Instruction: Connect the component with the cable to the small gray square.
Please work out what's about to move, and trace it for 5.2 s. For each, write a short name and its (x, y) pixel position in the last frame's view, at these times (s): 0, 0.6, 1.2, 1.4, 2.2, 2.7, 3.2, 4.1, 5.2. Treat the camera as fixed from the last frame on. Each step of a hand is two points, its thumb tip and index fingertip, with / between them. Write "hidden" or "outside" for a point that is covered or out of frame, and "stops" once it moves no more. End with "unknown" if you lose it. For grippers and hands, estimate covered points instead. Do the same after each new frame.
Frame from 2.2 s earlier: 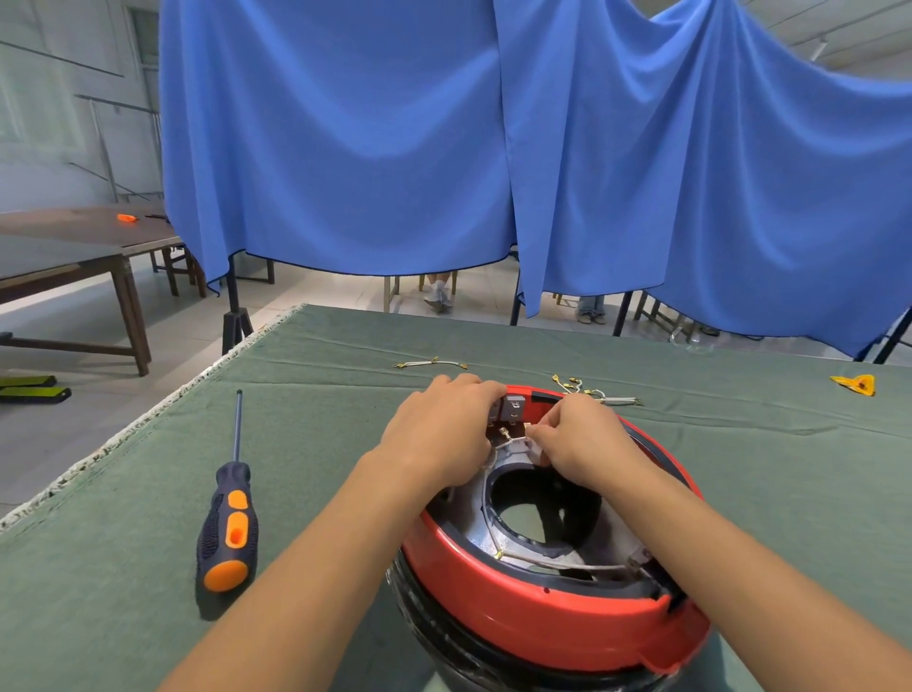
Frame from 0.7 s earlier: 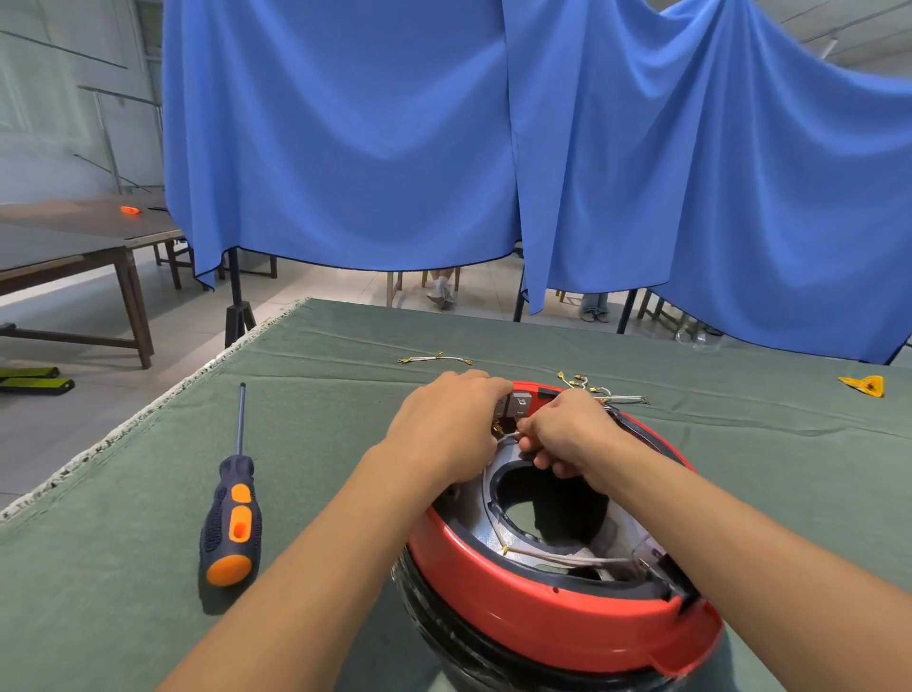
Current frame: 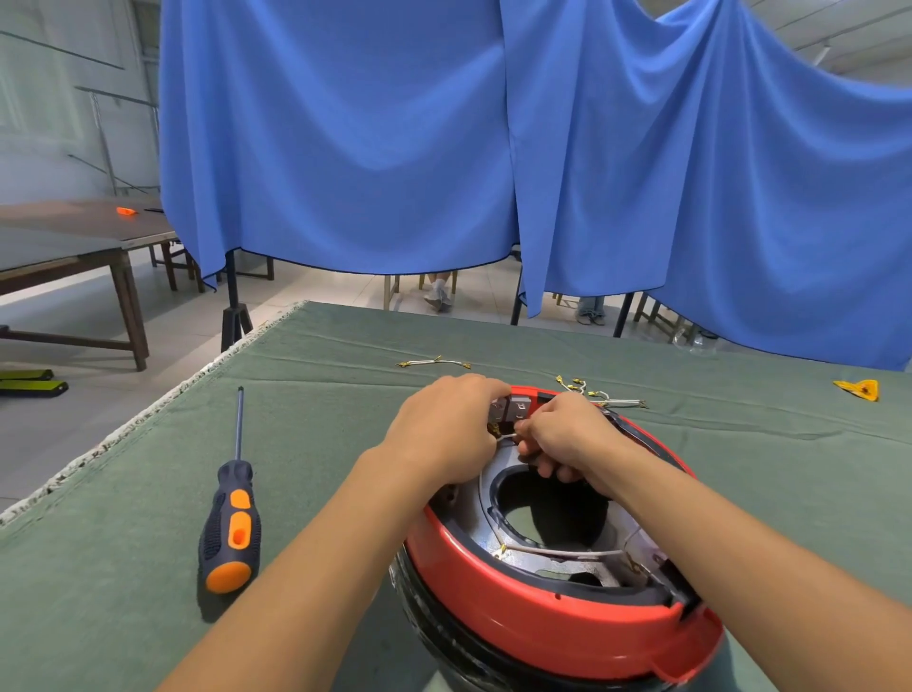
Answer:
branched white wire with brass terminals: (504, 441) (497, 440) (490, 451) stops
left hand: (477, 429)/(515, 385) (465, 414)/(478, 392) (466, 413)/(479, 390) (466, 413)/(482, 388) (465, 413)/(482, 390) (466, 412)/(481, 391) (468, 413)/(483, 396) (477, 424)/(484, 394) (475, 423)/(486, 386)
right hand: (522, 424)/(516, 449) (508, 402)/(509, 407) (487, 426)/(508, 442) (496, 436)/(500, 441) (510, 432)/(509, 448) (501, 422)/(507, 427) (504, 422)/(509, 421) (510, 425)/(512, 439) (507, 417)/(511, 423)

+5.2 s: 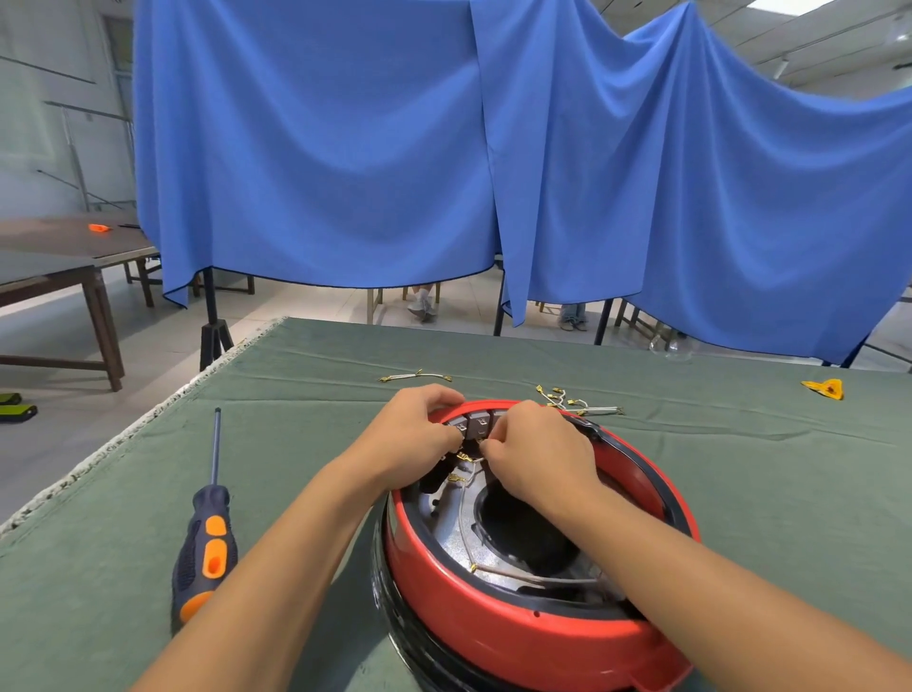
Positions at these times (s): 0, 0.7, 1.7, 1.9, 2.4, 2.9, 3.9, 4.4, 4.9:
right hand: (487, 430)/(491, 436) (490, 428)/(492, 435) (471, 436)/(466, 441) (458, 440)/(464, 448) (467, 449)/(464, 455) (477, 445)/(474, 444) (475, 441)/(475, 441) stops

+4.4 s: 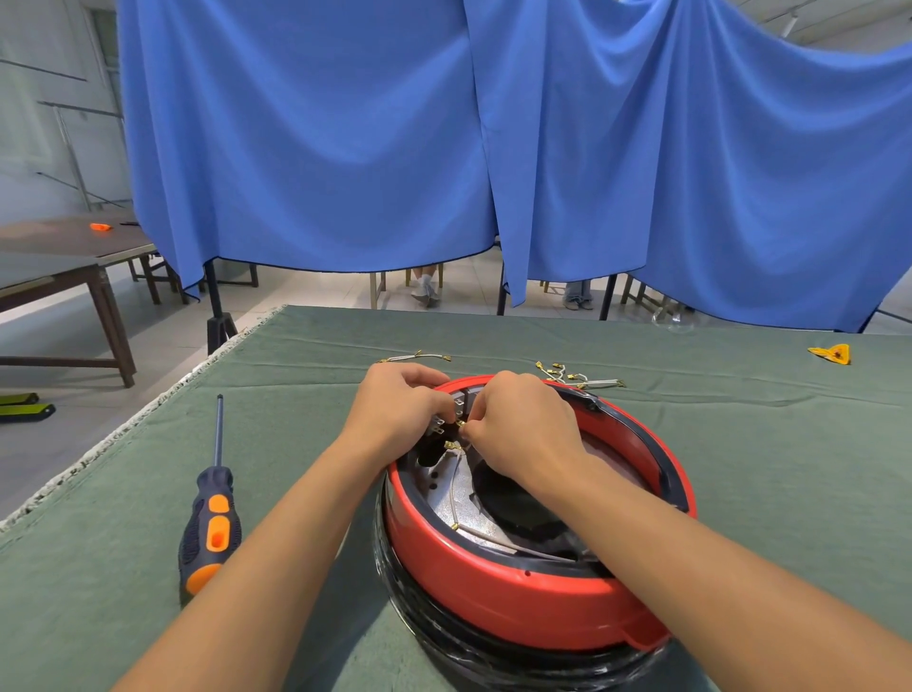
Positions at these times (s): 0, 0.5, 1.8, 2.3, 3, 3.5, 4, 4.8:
left hand: (450, 415)/(458, 387) (449, 416)/(456, 387) (427, 396)/(456, 400) (425, 389)/(442, 400) stops
right hand: (471, 413)/(472, 411) (466, 413)/(471, 411) (459, 413)/(469, 419) (444, 423)/(447, 431) (441, 419)/(453, 423) (437, 416)/(453, 417) (458, 426)/(457, 441) (442, 425)/(463, 455)

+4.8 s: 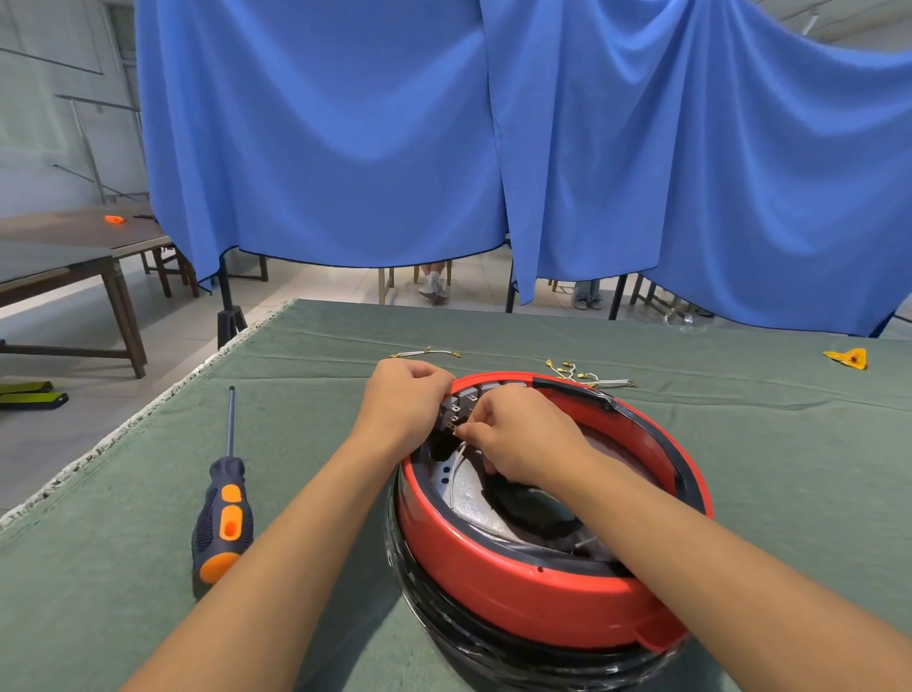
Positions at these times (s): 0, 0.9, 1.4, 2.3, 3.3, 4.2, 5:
right hand: (452, 421)/(473, 451) (455, 427)/(467, 453) (451, 428)/(470, 450) (455, 424)/(475, 443) (453, 427)/(466, 448) (457, 415)/(479, 430) (463, 414)/(473, 426)

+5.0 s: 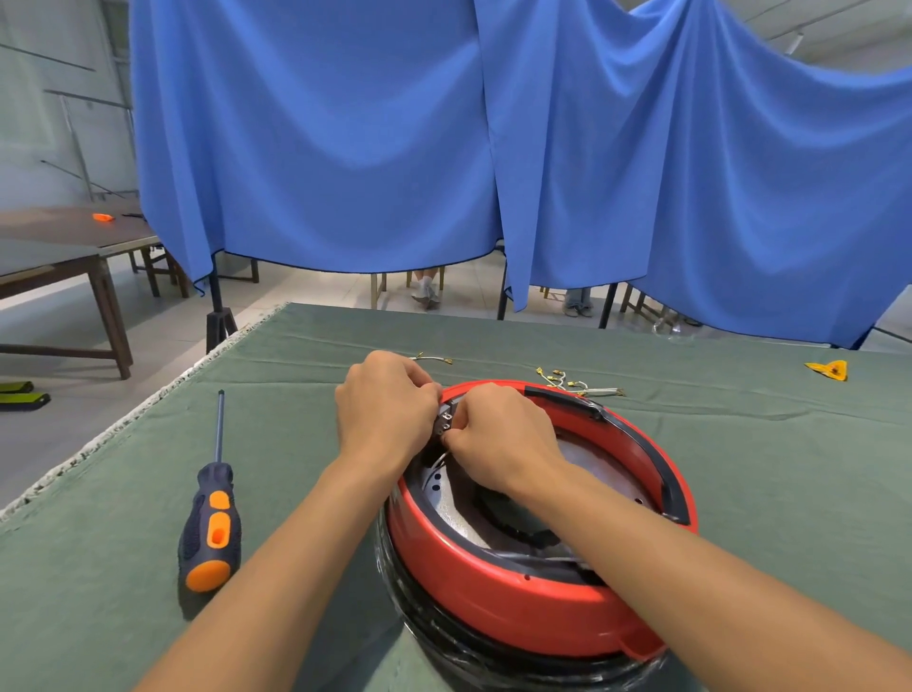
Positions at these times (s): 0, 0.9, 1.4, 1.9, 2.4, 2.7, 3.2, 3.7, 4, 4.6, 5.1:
red and black round cooker base: (539, 528) (539, 527) (537, 499) (535, 492) (529, 499) (533, 500) (533, 498) (533, 496) (536, 497) (541, 501) (538, 508)
branched white wire with brass terminals: (440, 458) (475, 433) stops
short white wire with brass terminals: hidden hidden hidden hidden (625, 415) (629, 406) (638, 364) (564, 377) (549, 410) (512, 416) (490, 434)
left hand: (432, 381)/(439, 387) (454, 383)/(456, 388) (470, 374)/(472, 370) (474, 376)/(484, 365) (474, 380)/(485, 368) (466, 382)/(481, 369) (466, 382)/(480, 370) (441, 377)/(462, 377) (441, 378)/(460, 387) (444, 375)/(442, 401) (441, 377)/(455, 393)
right hand: (454, 421)/(464, 433) (520, 375)/(509, 382) (581, 384)/(583, 398) (592, 418)/(588, 429) (615, 405)/(618, 409) (612, 390)/(607, 391) (618, 346)/(615, 349) (525, 358)/(524, 369) (509, 391)/(514, 408) (486, 402)/(485, 422) (481, 419)/(465, 429)

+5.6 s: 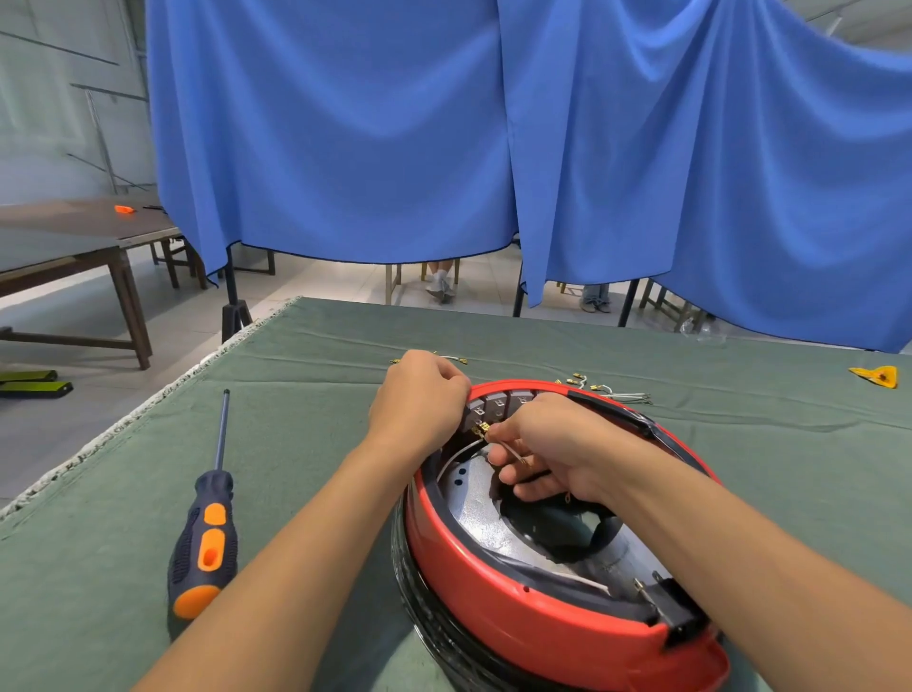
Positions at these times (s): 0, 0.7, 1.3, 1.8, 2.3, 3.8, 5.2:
red and black round cooker base: (560, 532) (562, 532) (561, 532) (563, 527) (570, 514) stops
short white wire with brass terminals: hidden hidden hidden hidden hidden (640, 341) (561, 382)
left hand: (457, 381)/(472, 398) (457, 379)/(477, 397) (457, 375)/(474, 389) (476, 379)/(477, 387) (504, 384)/(491, 375) (504, 390)/(493, 383) (521, 369)/(519, 386)
right hand: (493, 428)/(484, 441) (487, 428)/(480, 436) (479, 419)/(477, 429) (506, 406)/(503, 429) (625, 391)/(608, 386) (647, 322)/(650, 336) (558, 365)/(530, 387)

